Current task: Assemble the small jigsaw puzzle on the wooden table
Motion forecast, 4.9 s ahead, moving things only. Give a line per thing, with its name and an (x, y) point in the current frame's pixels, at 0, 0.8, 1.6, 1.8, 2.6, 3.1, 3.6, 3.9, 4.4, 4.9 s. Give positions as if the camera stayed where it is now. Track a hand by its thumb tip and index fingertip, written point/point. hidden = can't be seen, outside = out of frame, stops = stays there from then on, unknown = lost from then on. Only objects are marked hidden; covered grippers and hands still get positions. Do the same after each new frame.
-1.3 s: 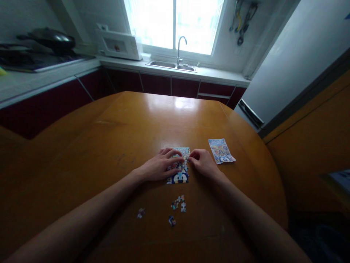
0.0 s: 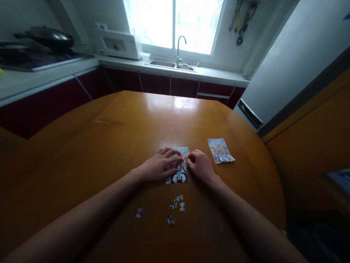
small multicolored puzzle piece: (180, 198) (180, 198) (180, 198) (179, 197) (191, 161) stops
right hand: (189, 159)/(188, 161) (195, 160)/(188, 161) (185, 194)/(185, 199) (185, 195)/(183, 197) (194, 162)/(191, 163) (192, 162)/(188, 162) (190, 163)/(187, 163) (190, 163)/(188, 165) (193, 162)/(188, 162) (198, 158)/(191, 160)

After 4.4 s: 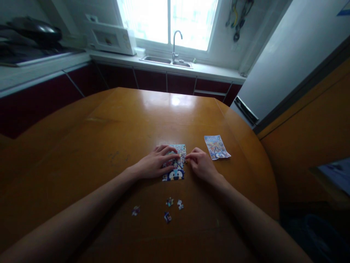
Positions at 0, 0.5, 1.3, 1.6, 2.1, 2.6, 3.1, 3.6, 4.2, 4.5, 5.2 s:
left hand: (175, 167)/(181, 159) (174, 168)/(182, 158) (174, 167)/(181, 158) (174, 168)/(181, 158) (175, 168)/(181, 159) (175, 167)/(181, 158) (173, 164)/(181, 161) (174, 167)/(183, 163) (173, 165)/(182, 162) (172, 159)/(179, 154) (172, 157)/(177, 154)
right hand: (189, 159)/(184, 160) (194, 155)/(188, 157) (191, 157)/(187, 159) (190, 158)/(185, 161) (189, 161)/(183, 164) (190, 158)/(185, 160) (187, 160)/(182, 161) (193, 158)/(185, 161) (191, 159)/(185, 163) (196, 155)/(189, 156) (171, 202)/(173, 200)

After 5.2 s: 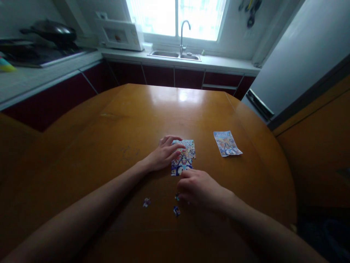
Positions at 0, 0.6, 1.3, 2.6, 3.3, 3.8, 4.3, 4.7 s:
green and orange puzzle piece: (178, 197) (179, 189) (195, 157) stops
white and pale blue puzzle piece: (189, 199) (189, 199) (189, 199) (189, 199) (189, 199) (188, 199) (192, 176) (194, 161)
left hand: (181, 152)/(186, 150) (181, 152)/(184, 152) (181, 154)/(183, 155) (181, 155)/(185, 155) (180, 162)/(189, 162) (180, 157)/(189, 153) (180, 157)/(189, 154) (182, 165)/(191, 165)
right hand: (180, 196)/(182, 194) (182, 186)/(180, 190) (193, 157)/(194, 157) (200, 155)/(195, 157) (199, 158)/(192, 161) (191, 199)/(190, 194) (190, 197)/(186, 198) (194, 160)/(195, 161)

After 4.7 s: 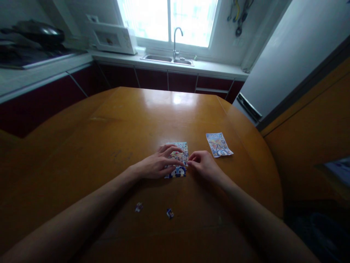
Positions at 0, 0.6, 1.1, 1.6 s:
right hand: (187, 162)/(188, 163) (187, 164)/(188, 162) (192, 157)/(192, 158) (189, 163)/(192, 163)

